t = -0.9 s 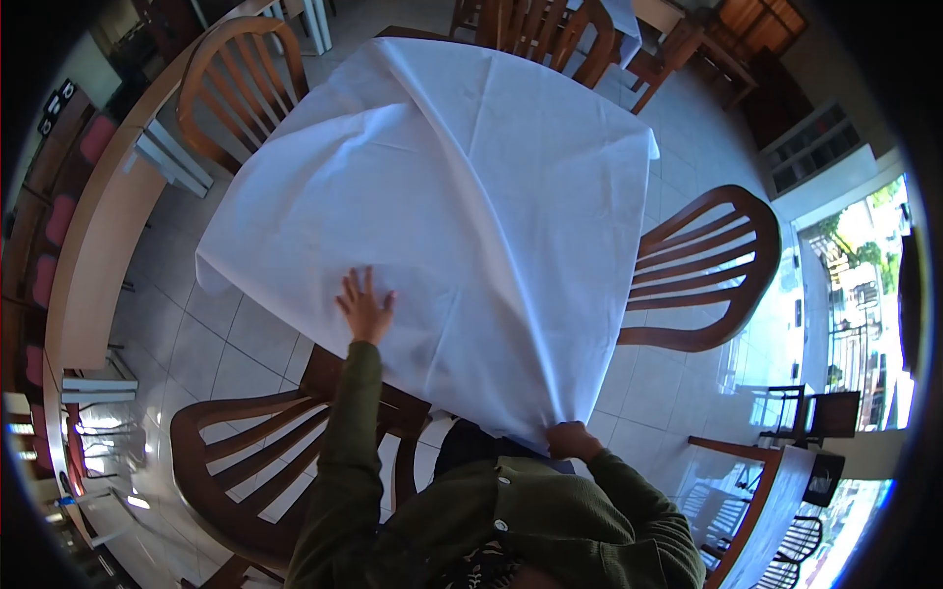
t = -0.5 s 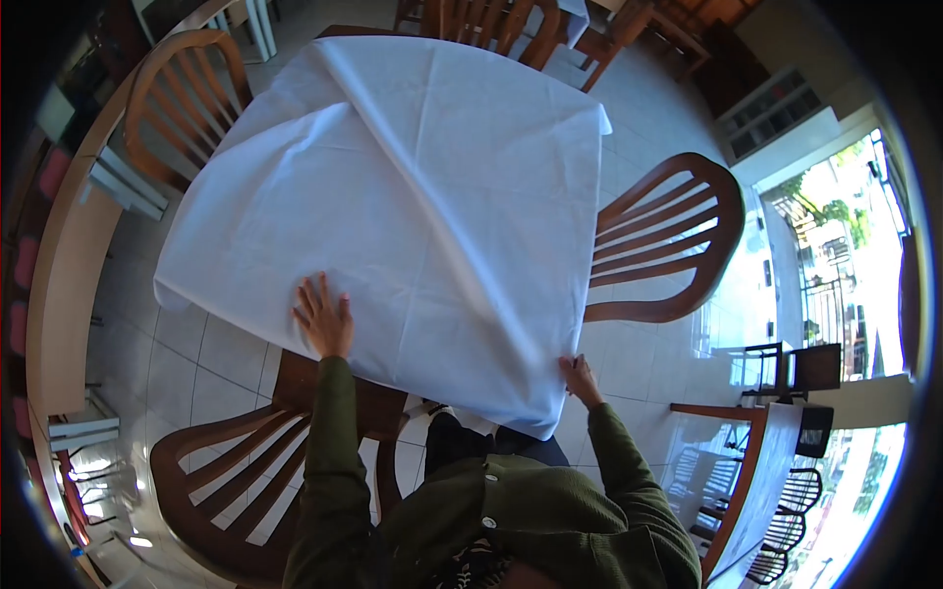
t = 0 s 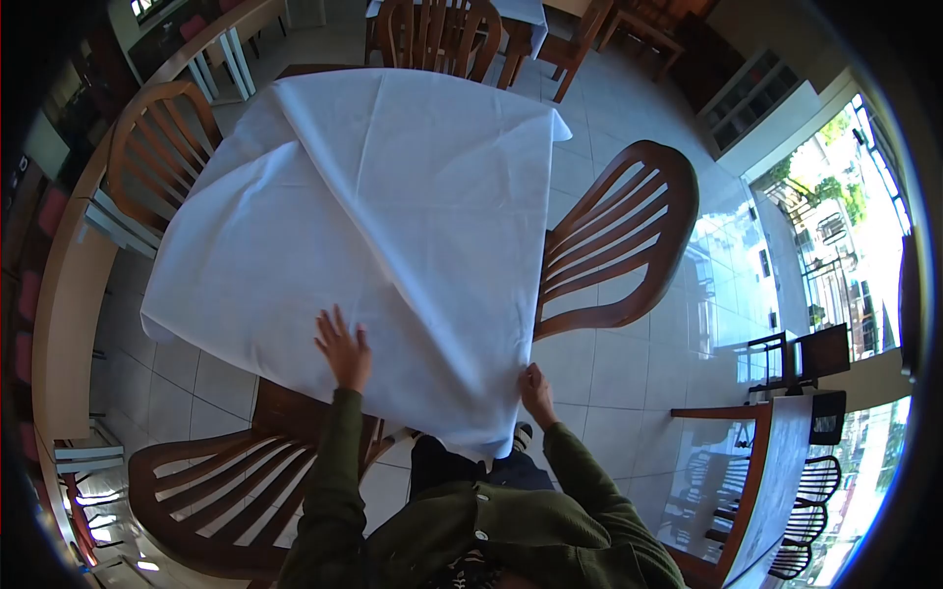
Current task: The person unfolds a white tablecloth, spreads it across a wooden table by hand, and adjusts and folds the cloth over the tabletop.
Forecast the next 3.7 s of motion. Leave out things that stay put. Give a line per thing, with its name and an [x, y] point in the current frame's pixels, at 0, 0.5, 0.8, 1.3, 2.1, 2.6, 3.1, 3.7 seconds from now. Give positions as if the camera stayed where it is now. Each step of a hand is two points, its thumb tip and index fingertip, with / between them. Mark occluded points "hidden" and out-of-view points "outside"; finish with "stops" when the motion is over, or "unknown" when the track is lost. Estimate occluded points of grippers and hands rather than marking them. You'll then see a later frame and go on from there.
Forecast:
white tablecloth: [368, 243] [365, 224] stops
left hand: [362, 328]/[337, 308] [672, 389]/[678, 378] [732, 346]/[735, 335] [728, 226]/[728, 218] [627, 82]/[626, 82] [559, 30]/[554, 26] outside [365, 0]/[360, 0]
right hand: [522, 373]/[524, 375] [588, 392]/[586, 385] [665, 357]/[663, 351] [698, 258]/[696, 264] [627, 90]/[627, 93] [556, 31]/[556, 34] outside [352, 3]/[353, 6]

